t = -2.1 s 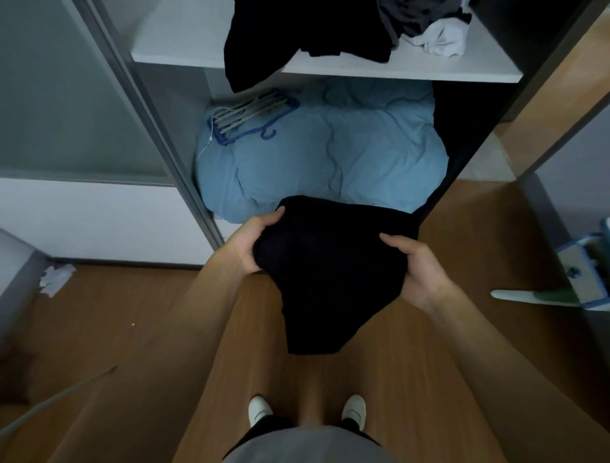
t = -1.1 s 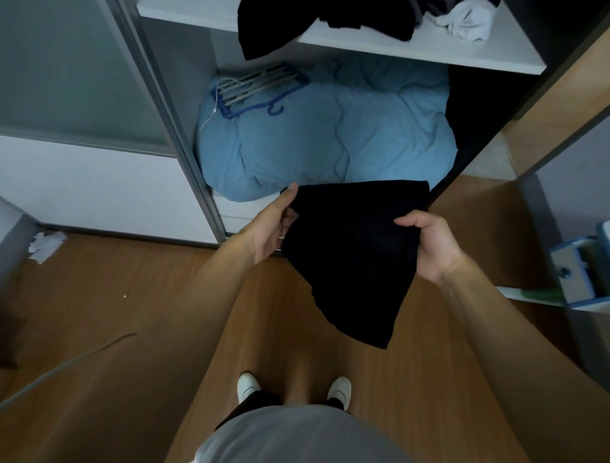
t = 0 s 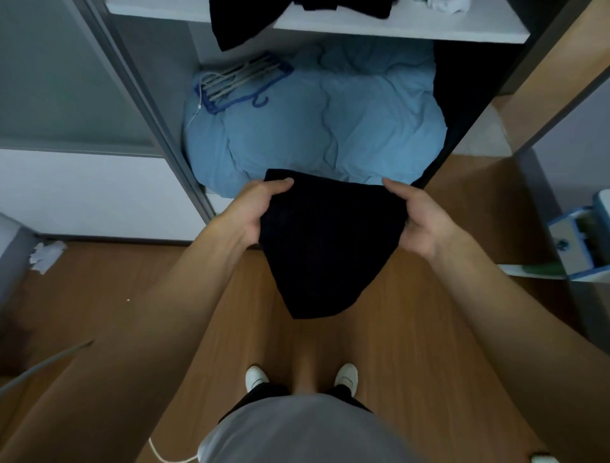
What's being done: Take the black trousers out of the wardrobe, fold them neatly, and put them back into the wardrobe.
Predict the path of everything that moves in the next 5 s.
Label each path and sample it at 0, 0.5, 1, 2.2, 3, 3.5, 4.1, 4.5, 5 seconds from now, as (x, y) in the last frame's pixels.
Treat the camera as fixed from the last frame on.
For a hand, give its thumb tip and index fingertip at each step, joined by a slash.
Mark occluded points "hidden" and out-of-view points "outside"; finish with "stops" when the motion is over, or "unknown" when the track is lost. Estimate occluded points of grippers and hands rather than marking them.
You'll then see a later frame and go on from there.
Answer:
black trousers: (329, 239) (329, 239) (322, 221) (324, 235) (320, 229) (320, 210) (347, 203) (311, 201) (340, 220)
left hand: (294, 181)/(300, 188) (281, 180)/(285, 179) (282, 173)/(291, 172) (292, 183)/(297, 182) (277, 173)/(282, 175) (277, 142)/(278, 167) (316, 142)/(320, 141) (290, 113)/(290, 127) (300, 161)/(310, 172)
right hand: (376, 184)/(361, 190) (368, 185)/(361, 186) (365, 185)/(361, 181) (369, 191)/(362, 191) (359, 193)/(355, 189) (381, 165)/(378, 161) (410, 125)/(411, 120) (362, 179)/(352, 174) (385, 173)/(373, 173)

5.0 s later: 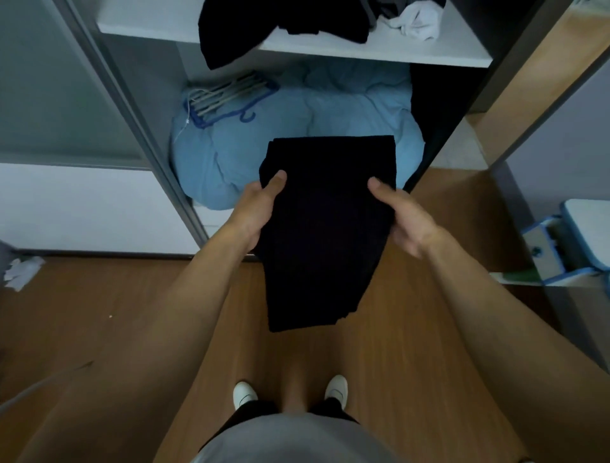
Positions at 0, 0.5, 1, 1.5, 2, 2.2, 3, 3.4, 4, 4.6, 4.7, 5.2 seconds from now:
black trousers: (324, 227) (288, 236) (290, 240) (272, 250) (283, 247) (274, 250) (244, 223) (211, 139) outside outside stops
left hand: (286, 172)/(295, 182) (194, 177)/(196, 191) (220, 187)/(241, 192) (246, 184)/(252, 198) (238, 202)/(221, 187) (238, 200)/(236, 178) (212, 236)/(212, 188) (178, 135)/(167, 134) outside outside outside outside
right hand: (365, 182)/(353, 182) (322, 193)/(306, 194) (327, 183)/(305, 194) (312, 217)/(306, 216) (309, 192)/(305, 196) (313, 202)/(323, 198) (236, 193)/(249, 186) (258, 112)/(261, 140) outside outside/(203, 14) outside/(200, 15) outside/(202, 16)

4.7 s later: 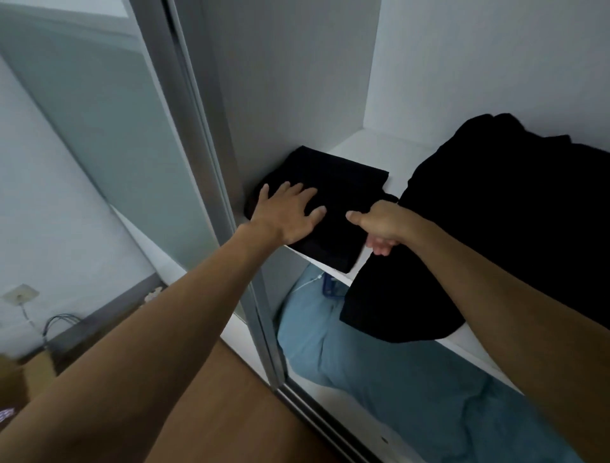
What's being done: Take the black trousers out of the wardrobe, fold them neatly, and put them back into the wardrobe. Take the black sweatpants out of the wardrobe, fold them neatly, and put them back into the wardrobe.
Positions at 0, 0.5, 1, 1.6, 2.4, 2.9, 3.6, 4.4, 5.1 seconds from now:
black pants with white inner waistband: (491, 234) (491, 234) (491, 234) (466, 284) outside outside outside outside outside
left hand: (322, 207)/(313, 190) (330, 209)/(317, 195) (350, 198)/(356, 194) (455, 247)/(451, 239) outside outside outside outside unknown
right hand: (348, 211)/(369, 240) (358, 218)/(370, 241) (438, 222)/(452, 228) (399, 337)/(398, 345) outside outside outside unknown

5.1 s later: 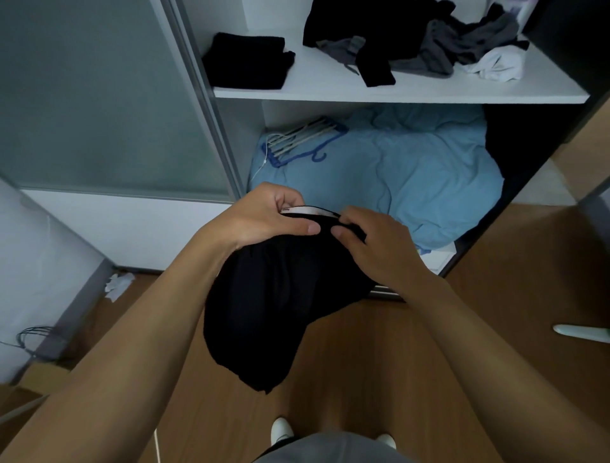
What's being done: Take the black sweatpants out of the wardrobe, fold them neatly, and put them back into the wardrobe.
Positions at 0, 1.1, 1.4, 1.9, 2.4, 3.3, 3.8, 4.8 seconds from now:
black pants with white inner waistband: (281, 286) (356, 291) (335, 290) (340, 291) (341, 283) (329, 292) (359, 293) (350, 296)
left hand: (320, 227)/(301, 227) (340, 250)/(326, 245) (344, 248)/(341, 212) (327, 237)/(331, 245) (305, 233)/(316, 227) (293, 237)/(292, 237) (322, 240)/(326, 224) (333, 261)/(333, 252)
right hand: (334, 226)/(340, 234) (368, 236)/(385, 253) (380, 236)/(403, 254) (354, 231)/(375, 244) (373, 253)/(382, 278) (380, 269)/(376, 264) (394, 240)/(398, 251) (393, 276)/(387, 259)

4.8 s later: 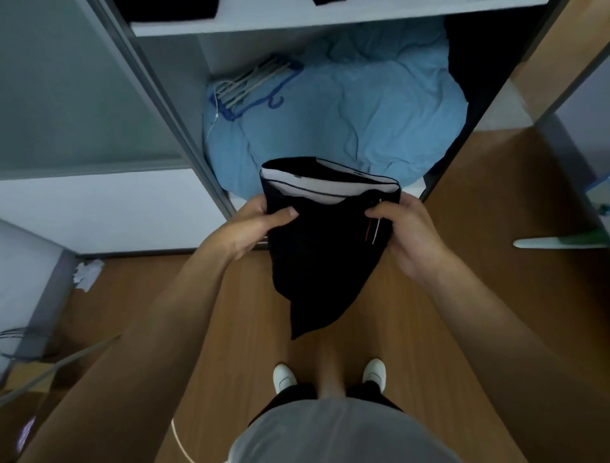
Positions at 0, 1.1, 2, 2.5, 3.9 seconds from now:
black pants with white inner waistband: (324, 243) (323, 252) (334, 278) (331, 261) (313, 258)
left hand: (301, 210)/(301, 201) (307, 194)/(309, 199) (272, 231)/(297, 244) (305, 215)/(314, 224) (281, 210)/(286, 208)
right hand: (365, 215)/(357, 199) (359, 240)/(353, 231) (377, 230)/(358, 234) (374, 241)/(363, 235) (360, 234)/(353, 240)

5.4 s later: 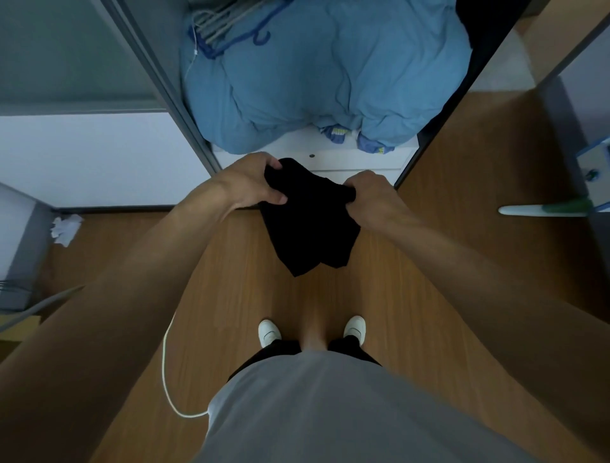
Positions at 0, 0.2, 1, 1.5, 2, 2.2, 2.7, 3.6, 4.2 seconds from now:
black pants with white inner waistband: (310, 218) (313, 219) (301, 190) (309, 196) (281, 209) (238, 220) (204, 214) (278, 166) (331, 77)
left hand: (286, 200)/(280, 169) (280, 181)/(272, 184) (285, 122)/(289, 130) (255, 188)/(263, 172) (256, 188)/(256, 174) (214, 179)/(222, 174) (172, 179)/(186, 178) (245, 148)/(234, 122) (288, 77)/(261, 35)
right hand: (353, 202)/(343, 199) (351, 187)/(358, 198) (338, 190)/(336, 176) (348, 163)/(326, 155) (317, 146)/(308, 158) (272, 196)/(279, 197) (232, 189)/(246, 180) (296, 175)/(304, 148) (347, 39)/(363, 33)

